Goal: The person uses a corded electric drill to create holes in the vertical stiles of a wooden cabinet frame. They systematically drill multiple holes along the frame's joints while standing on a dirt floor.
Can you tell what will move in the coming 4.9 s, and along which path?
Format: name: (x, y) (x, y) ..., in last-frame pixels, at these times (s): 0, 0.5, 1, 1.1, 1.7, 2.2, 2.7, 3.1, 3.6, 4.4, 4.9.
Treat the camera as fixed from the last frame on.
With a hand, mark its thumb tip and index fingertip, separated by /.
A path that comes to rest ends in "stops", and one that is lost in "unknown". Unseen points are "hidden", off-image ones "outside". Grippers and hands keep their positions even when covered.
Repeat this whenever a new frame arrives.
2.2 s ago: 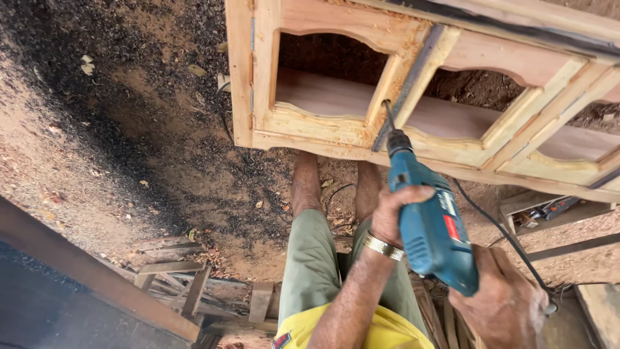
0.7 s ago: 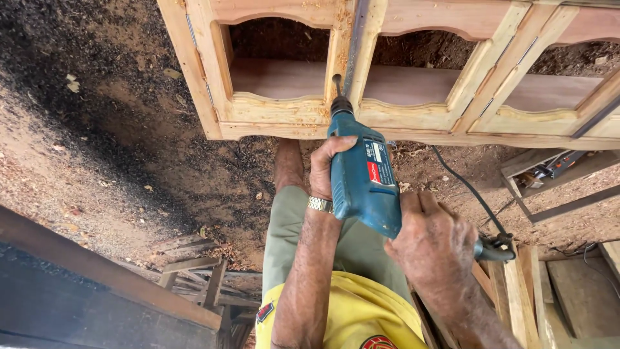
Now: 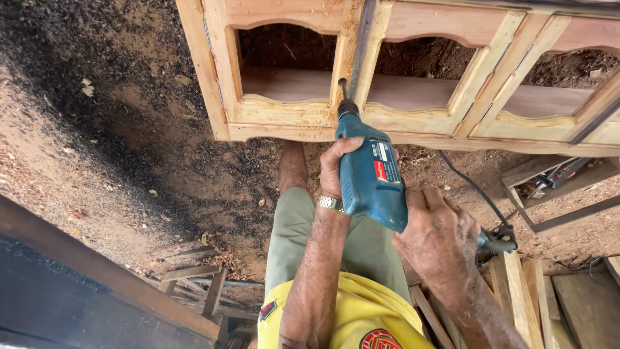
blue corded electric drill: (369, 169) (450, 229) (498, 266) (472, 250) (411, 216) (398, 212) (396, 209) (395, 210) (393, 211) (397, 192) (401, 189)
left hand: (354, 139)/(381, 138) (386, 289)/(393, 239) (353, 83)/(351, 62) (345, 88)/(339, 65) (414, 189)/(414, 182) (403, 189)/(407, 181) (400, 184)/(406, 179) (400, 183)/(406, 180) (396, 183)/(400, 179) (403, 181)/(395, 157) (409, 181)/(394, 158)

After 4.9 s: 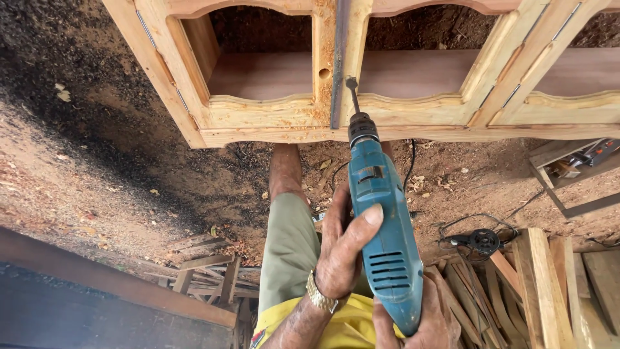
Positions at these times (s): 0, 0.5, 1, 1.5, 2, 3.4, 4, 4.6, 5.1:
blue corded electric drill: (382, 213) (377, 214) (393, 207) (388, 205) (393, 208) (396, 205) (402, 201) (403, 197) (413, 203)
left hand: (374, 218)/(371, 174) (367, 183)/(389, 178) (388, 174)/(401, 162) (377, 168)/(399, 165) (379, 173)/(402, 165) (381, 167)/(405, 155) (390, 162)/(418, 160) (381, 157)/(416, 156) (395, 164)/(426, 163)
right hand: (380, 298)/(404, 268) (375, 289)/(406, 270) (391, 288)/(423, 272) (385, 291)/(416, 275) (401, 293)/(436, 252) (400, 293)/(432, 274) (405, 289)/(438, 266) (415, 286)/(442, 261) (419, 281)/(453, 249)

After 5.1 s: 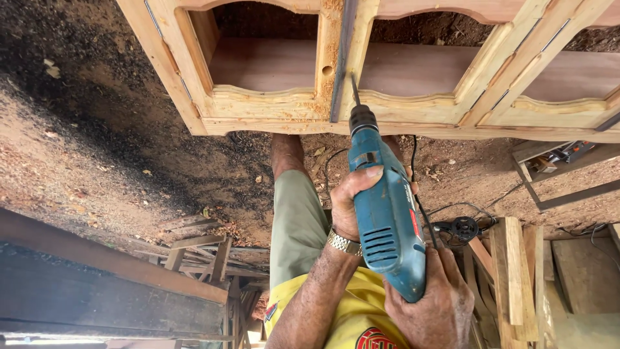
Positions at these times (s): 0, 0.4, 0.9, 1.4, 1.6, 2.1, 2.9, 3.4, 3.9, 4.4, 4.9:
blue corded electric drill: (386, 204) (390, 204) (377, 206) (361, 197) (358, 197) (369, 197) (369, 191) (370, 190) stops
left hand: (371, 171)/(398, 170) (376, 172)/(406, 169) (372, 175)/(393, 179) (357, 166)/(380, 172) (353, 166)/(378, 171) (366, 168)/(384, 167) (364, 162)/(384, 165) stops
right hand: (389, 268)/(417, 242) (399, 272)/(423, 257) (384, 277)/(406, 259) (368, 270)/(389, 247) (364, 276)/(389, 243) (378, 268)/(400, 250) (379, 275)/(400, 256) (381, 265)/(400, 253) stops

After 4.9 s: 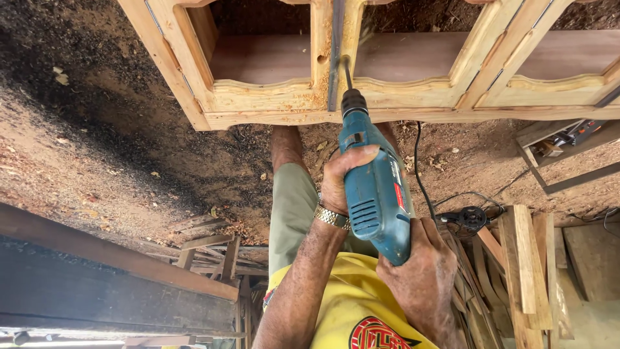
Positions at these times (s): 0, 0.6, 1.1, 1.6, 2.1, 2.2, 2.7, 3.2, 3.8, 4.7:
left hand: (367, 150)/(387, 154) (369, 148)/(384, 150) (368, 149)/(387, 154) (365, 145)/(385, 154) (368, 144)/(375, 143) (368, 145)/(375, 143) (369, 141)/(379, 138) (369, 139)/(380, 139) stops
right hand: (387, 250)/(404, 236) (386, 245)/(403, 236) (382, 242)/(400, 230) (376, 244)/(396, 226) (375, 237)/(394, 229) (375, 238)/(394, 231) (381, 236)/(398, 229) (383, 236)/(400, 227) stops

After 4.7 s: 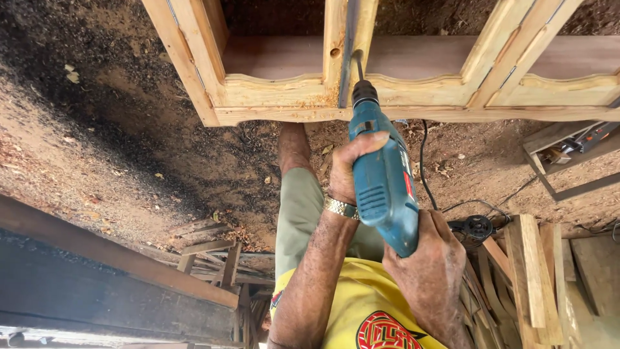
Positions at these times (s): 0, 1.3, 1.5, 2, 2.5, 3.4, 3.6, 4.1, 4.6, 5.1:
blue corded electric drill: (383, 169) (380, 166) (381, 164) (382, 162) (382, 158) (380, 155) (378, 155) (382, 156) (374, 157) (378, 153)
left hand: (376, 136)/(391, 142) (373, 134)/(391, 137) (372, 132)/(390, 137) (377, 130)/(392, 135) (374, 123)/(392, 129) (370, 119)/(393, 126) (370, 120)/(395, 127) (371, 122)/(397, 130) (366, 121)/(382, 123) (370, 119)/(392, 127)
right hand: (392, 235)/(411, 227) (390, 234)/(411, 220) (388, 234)/(409, 221) (393, 234)/(412, 221) (395, 232)/(414, 220) (393, 229)/(413, 215) (390, 230)/(411, 214) (391, 229)/(413, 212) (385, 222)/(406, 210) (390, 220)/(408, 208)

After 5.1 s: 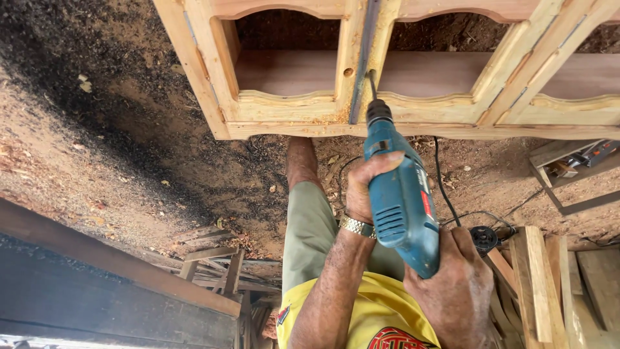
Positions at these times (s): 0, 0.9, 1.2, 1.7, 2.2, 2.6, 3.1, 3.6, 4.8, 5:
left hand: (393, 156)/(414, 163) (397, 156)/(417, 160) (401, 156)/(416, 157) (393, 150)/(410, 156) (391, 148)/(410, 155) (391, 148)/(409, 154) (391, 147)/(412, 155) (388, 146)/(407, 151) (389, 150)/(396, 142) (394, 150)/(400, 142)
right hand: (411, 256)/(431, 246) (413, 257)/(437, 240) (411, 258)/(432, 246) (412, 257)/(432, 244) (408, 255)/(428, 238) (409, 254)/(427, 238) (408, 253)/(428, 234) (408, 249)/(427, 239) (408, 239)/(423, 222) (414, 246)/(428, 228)

